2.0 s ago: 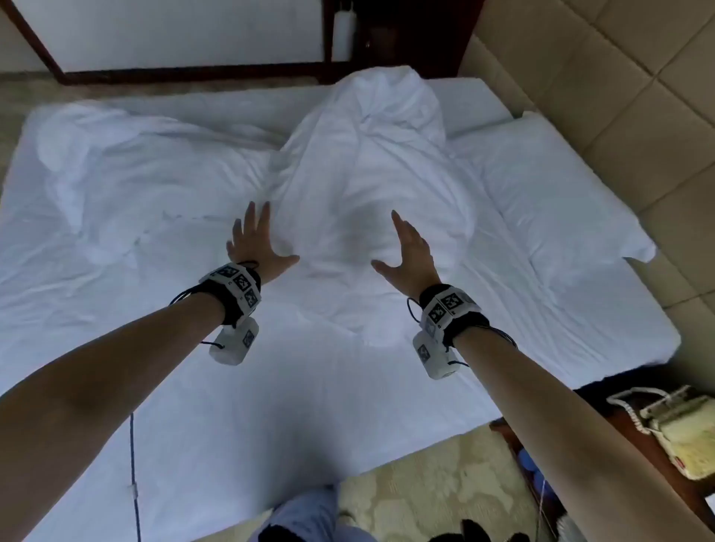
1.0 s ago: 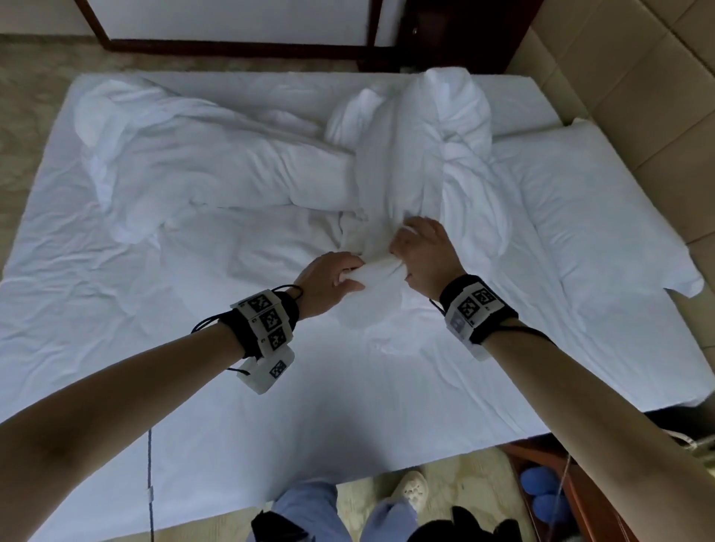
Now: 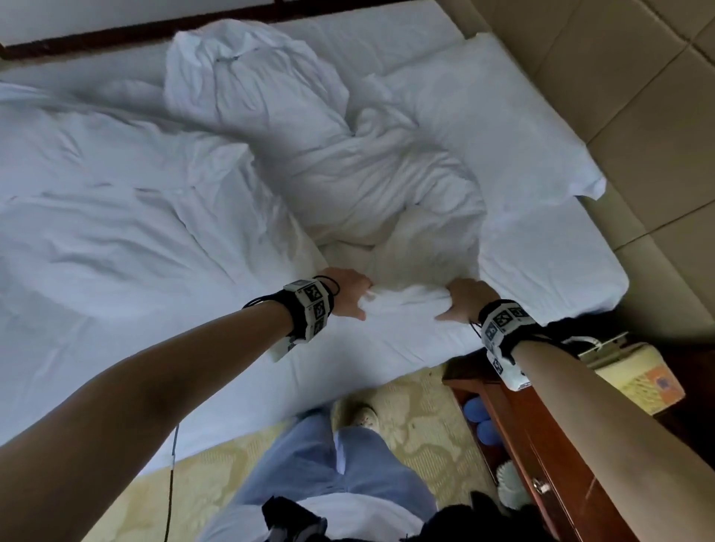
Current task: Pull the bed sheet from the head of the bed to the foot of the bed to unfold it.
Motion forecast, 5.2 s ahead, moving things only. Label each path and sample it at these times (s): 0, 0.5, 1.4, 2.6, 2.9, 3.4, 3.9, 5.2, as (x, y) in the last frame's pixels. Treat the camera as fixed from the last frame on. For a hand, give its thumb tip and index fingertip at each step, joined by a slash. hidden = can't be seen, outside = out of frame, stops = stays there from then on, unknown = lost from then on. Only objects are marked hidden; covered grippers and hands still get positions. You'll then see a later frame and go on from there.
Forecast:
white duvet in sheet cover: (246, 179) (262, 173) (323, 209) (294, 160) (266, 159) (286, 170) (312, 183) (424, 119)
left hand: (368, 314)/(364, 290) (323, 268)/(302, 270) (440, 306)/(434, 295) (374, 203)/(388, 169) (328, 237)/(334, 202) (395, 281)/(378, 260) (454, 197)/(426, 193) (616, 104)/(600, 94)
right hand: (432, 317)/(445, 296) (440, 260)/(451, 252) (487, 265)/(485, 260) (449, 164)/(434, 192) (431, 119)/(406, 141) (474, 155)/(460, 161) (462, 236)/(471, 231) (712, 8)/outside

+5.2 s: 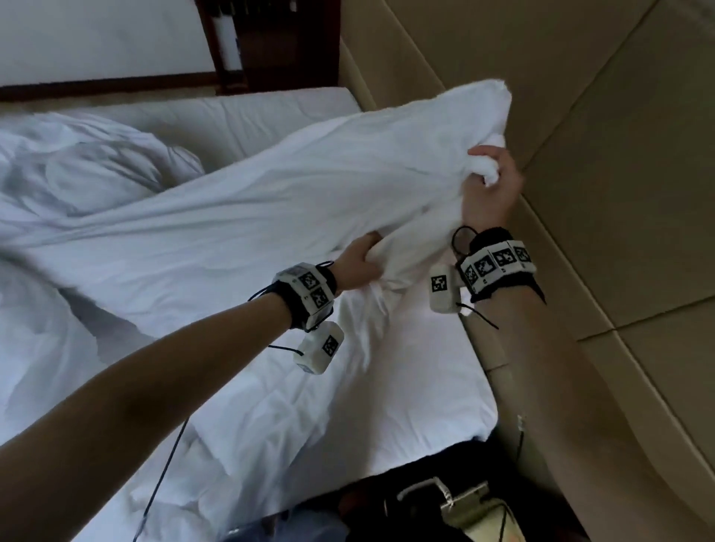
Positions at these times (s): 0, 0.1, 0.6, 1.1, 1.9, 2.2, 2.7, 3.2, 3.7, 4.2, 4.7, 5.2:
white duvet in sheet cover: (179, 263) (207, 259) (215, 282) (209, 264) (294, 237) (344, 243) (343, 269) (328, 308) (301, 326) (285, 360) (274, 379) (172, 343)
left hand: (382, 269)/(388, 244) (422, 274)/(426, 254) (341, 259)/(335, 232) (300, 287)/(305, 225) (421, 180)/(423, 174) (488, 206)/(487, 204) (446, 352)/(455, 313) (337, 486)/(344, 448) (280, 491)/(300, 453) (293, 535)/(304, 521) outside (127, 472)/(143, 430)
right hand: (475, 176)/(470, 156) (532, 184)/(537, 165) (486, 298)/(486, 280) (482, 312)/(485, 295) (576, 364)/(594, 349) (590, 416)/(606, 398) (510, 444)/(542, 430) (462, 413)/(460, 436) (479, 445)/(488, 449) (487, 511)/(510, 508) (447, 527)/(463, 514) (268, 465)/(270, 451)

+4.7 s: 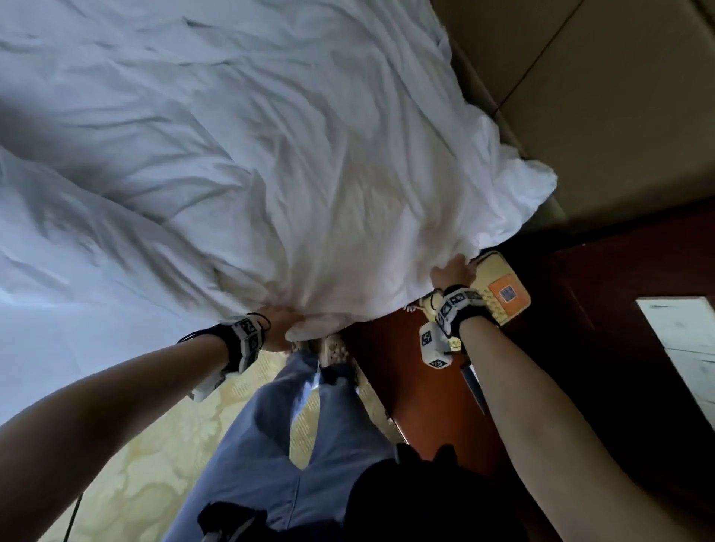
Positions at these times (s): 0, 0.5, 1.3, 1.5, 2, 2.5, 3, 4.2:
white duvet in sheet cover: (212, 145) (61, 116) outside outside outside outside outside outside
left hand: (292, 341)/(305, 314) (86, 270)/(85, 231) outside outside outside outside outside outside
right hand: (440, 271)/(455, 261) (240, 243)/(241, 234) (27, 271)/(37, 261) (16, 286)/(45, 271) (24, 407)/(19, 390) (66, 490)/(65, 473) outside outside

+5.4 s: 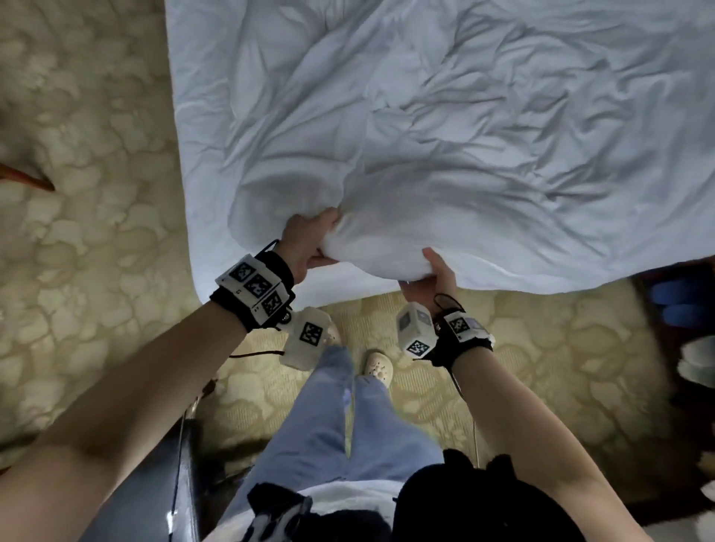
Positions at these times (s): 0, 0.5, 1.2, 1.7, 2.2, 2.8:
white duvet in sheet cover: (492, 123) (516, 90) (466, 85) (338, 99) (348, 83) (375, 80)
left hand: (340, 210)/(337, 221) (301, 270)/(298, 288) (187, 216)/(202, 218) (110, 292)/(127, 274) (101, 241)/(125, 269) (179, 206)/(174, 213)

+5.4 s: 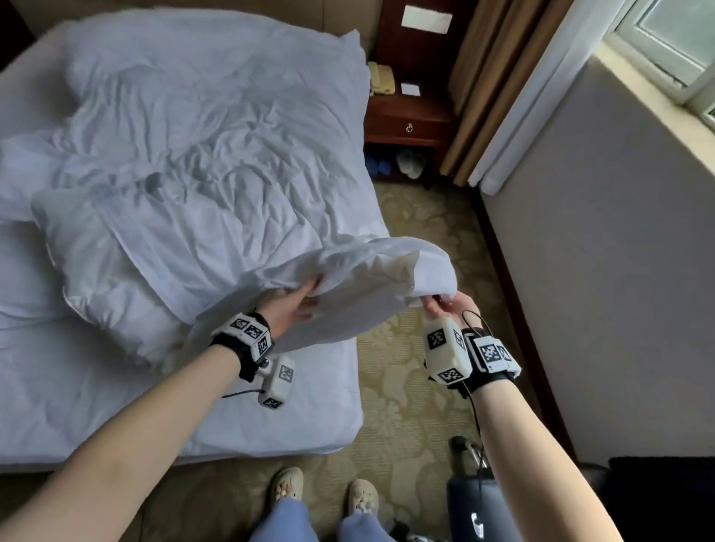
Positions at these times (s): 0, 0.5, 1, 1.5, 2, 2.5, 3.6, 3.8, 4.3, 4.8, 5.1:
white duvet in sheet cover: (212, 168) (226, 181) (240, 195) (255, 228) (290, 231) (299, 241) (269, 258) (263, 276) (236, 300) (219, 212) (219, 212)

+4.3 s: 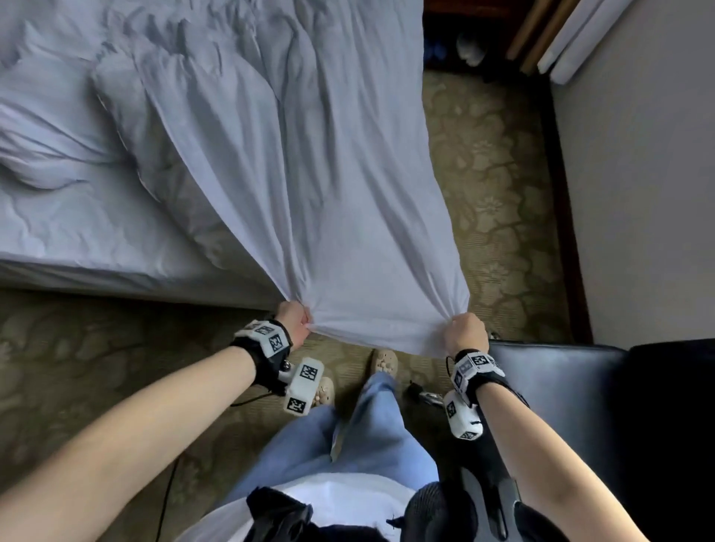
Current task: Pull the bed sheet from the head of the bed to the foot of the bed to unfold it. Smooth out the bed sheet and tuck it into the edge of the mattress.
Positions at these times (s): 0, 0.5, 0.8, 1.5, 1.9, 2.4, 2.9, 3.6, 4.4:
white duvet in sheet cover: (279, 101) (261, 77) (261, 77) (261, 77) (261, 77) (250, 84) (167, 14) (107, 34) (103, 76)
left hand: (304, 323)/(308, 326) (232, 301)/(240, 300) (144, 254)/(146, 244) (72, 148)/(62, 137) (53, 86)/(20, 51) (60, 89)/(54, 80) outside outside outside
right hand: (458, 331)/(449, 336) (342, 292)/(336, 290) (266, 239)/(266, 236) (152, 141)/(173, 108) (98, 86)/(131, 43) (132, 111)/(143, 102) outside outside outside

